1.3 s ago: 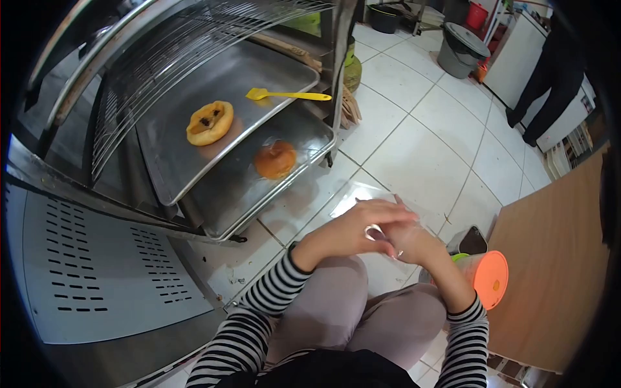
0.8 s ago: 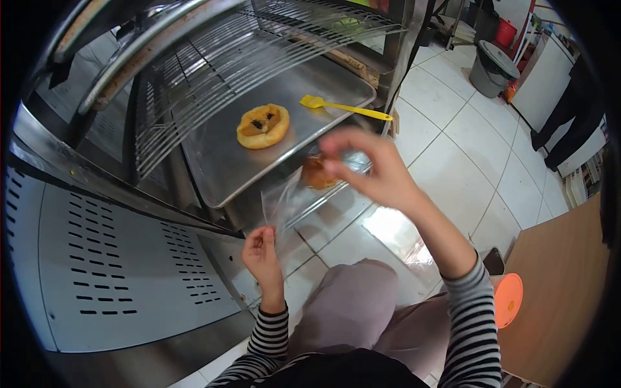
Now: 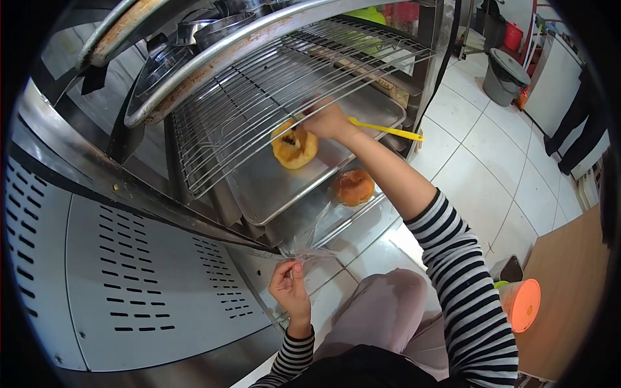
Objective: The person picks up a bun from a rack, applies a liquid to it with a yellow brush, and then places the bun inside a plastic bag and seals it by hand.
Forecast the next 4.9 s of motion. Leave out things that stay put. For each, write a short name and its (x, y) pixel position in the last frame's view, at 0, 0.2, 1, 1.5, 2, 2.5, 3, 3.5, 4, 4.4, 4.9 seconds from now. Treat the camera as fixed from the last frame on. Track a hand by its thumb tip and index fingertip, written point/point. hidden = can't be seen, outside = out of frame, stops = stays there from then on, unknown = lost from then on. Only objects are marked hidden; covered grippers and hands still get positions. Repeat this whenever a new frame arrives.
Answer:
golden bun with dark filling: (294, 145) (284, 159) (288, 176) (376, 195) (379, 222) (368, 231) (376, 217) (367, 226) (366, 232) (374, 241) (368, 239)
clear plastic bag: (307, 242) (309, 243) (315, 237) (329, 233) (334, 222) (350, 217) (343, 209) (341, 211) (337, 219) (336, 221) (347, 216)
left hand: (298, 263)/(297, 261) (299, 263)/(297, 262) (302, 260)/(300, 257) (310, 245)/(308, 240) (328, 236)/(331, 230) (364, 225)/(360, 213) (346, 219)/(345, 210) (335, 217)/(336, 211) (331, 229)/(328, 216) (341, 231)/(324, 212) (345, 229)/(341, 208)
right hand: (300, 123)/(302, 120) (304, 160)/(288, 148) (279, 187)/(291, 164) (383, 211)/(366, 160) (384, 237)/(374, 186) (375, 244)/(368, 196) (377, 233)/(385, 182) (372, 240)/(374, 195) (373, 249)/(367, 204) (383, 257)/(371, 208) (379, 254)/(366, 206)

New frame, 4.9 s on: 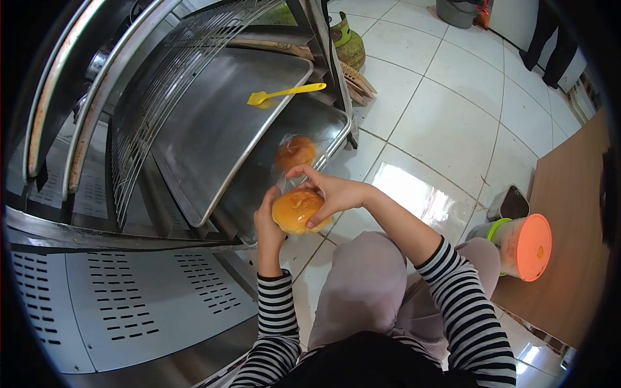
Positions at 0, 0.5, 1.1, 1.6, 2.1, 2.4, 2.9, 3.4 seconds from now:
golden bun with dark filling: (299, 211) (294, 206) (295, 208) (296, 205) (276, 208) (296, 199) (311, 213) (335, 216)
clear plastic bag: (285, 190) (278, 197) (280, 199) (283, 198) (273, 207) (289, 182) (321, 195) (345, 200)
left hand: (287, 205)/(276, 185) (275, 210)/(274, 194) (278, 184)/(273, 182) (283, 185)/(280, 182) (248, 189)/(250, 190) (245, 210)/(251, 195) (294, 243)/(296, 194) (301, 223)/(325, 197)
right hand: (312, 226)/(289, 178) (307, 219)/(285, 179) (302, 223)/(284, 180) (294, 217)/(285, 175) (289, 214)/(283, 201) (284, 164)/(282, 163) (371, 177)/(371, 178) (392, 201)/(383, 191)

